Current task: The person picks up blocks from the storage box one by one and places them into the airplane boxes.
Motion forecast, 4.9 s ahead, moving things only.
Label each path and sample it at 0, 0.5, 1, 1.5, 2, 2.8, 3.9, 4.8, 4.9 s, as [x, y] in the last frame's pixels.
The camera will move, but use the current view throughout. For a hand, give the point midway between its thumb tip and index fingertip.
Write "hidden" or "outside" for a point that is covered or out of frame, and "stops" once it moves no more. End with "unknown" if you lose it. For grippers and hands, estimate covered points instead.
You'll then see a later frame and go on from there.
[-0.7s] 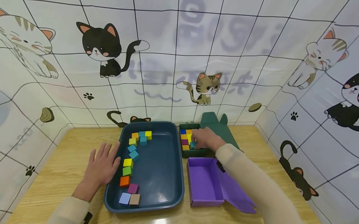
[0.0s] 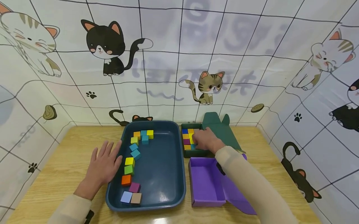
teal block: [136, 154] [136, 154] [136, 154] [136, 154] [135, 155] [154, 138] [201, 145] stops
right hand: [199, 147] [174, 140] [145, 154] [139, 156] [138, 157] [157, 139] [206, 147] [193, 140] [186, 138]

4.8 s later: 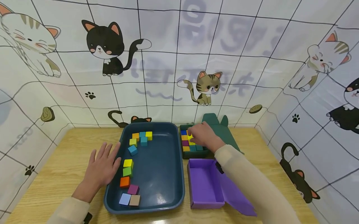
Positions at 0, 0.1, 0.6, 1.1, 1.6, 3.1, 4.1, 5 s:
green cardboard box: [207, 139] [207, 139] [207, 139] [207, 139] [207, 139] [207, 139] [208, 139] [222, 137]
right hand: [192, 140] [185, 139] [154, 147] [135, 153] [136, 153] [195, 135] [194, 141] [211, 138]

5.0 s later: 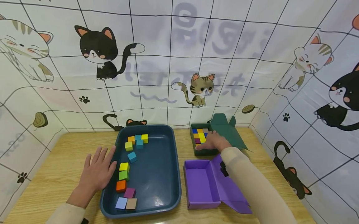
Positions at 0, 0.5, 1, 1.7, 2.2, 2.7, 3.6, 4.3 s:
green cardboard box: [217, 138] [227, 137] [234, 137] stops
right hand: [206, 139] [215, 139] [224, 139] [225, 138] [215, 131] [174, 136] [136, 156] [134, 159]

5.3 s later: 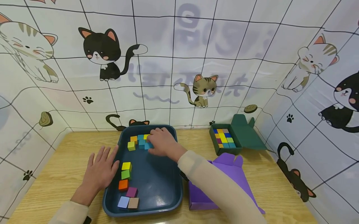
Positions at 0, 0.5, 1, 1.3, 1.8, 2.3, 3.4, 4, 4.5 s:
teal block: [149, 146] [172, 142] [191, 147] [194, 157] [193, 164] [191, 170] [191, 166] stops
purple cardboard box: [221, 182] [221, 182] [221, 182] [221, 182] [221, 182] [221, 182] [214, 182] [217, 174] [217, 174]
right hand: [151, 147] [174, 143] [193, 149] [196, 159] [196, 166] [196, 171] [201, 156] [194, 154] [168, 152]

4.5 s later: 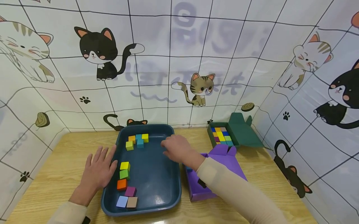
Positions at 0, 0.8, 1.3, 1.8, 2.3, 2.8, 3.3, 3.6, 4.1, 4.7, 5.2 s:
teal block: [140, 143] [140, 143] [140, 143] [139, 143] [139, 145] [139, 145] [152, 140] [167, 137] [186, 143] [196, 157] [195, 163]
right hand: [166, 151] [146, 144] [142, 143] [142, 144] [142, 146] [142, 146] [153, 141] [169, 139] [189, 144] [198, 158] [198, 164]

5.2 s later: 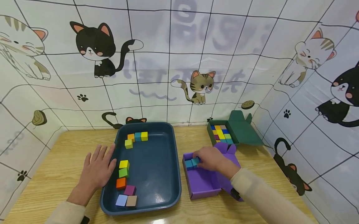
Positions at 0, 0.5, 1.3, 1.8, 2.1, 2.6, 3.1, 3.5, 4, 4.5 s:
yellow block: [124, 164] [124, 164] [124, 164] [124, 164] [124, 164] [124, 164] [124, 162] [125, 162] [134, 152] [162, 144]
right hand: [198, 163] [198, 164] [191, 157] [155, 156] [140, 159] [129, 161] [127, 162] [127, 162] [136, 152] [164, 143]

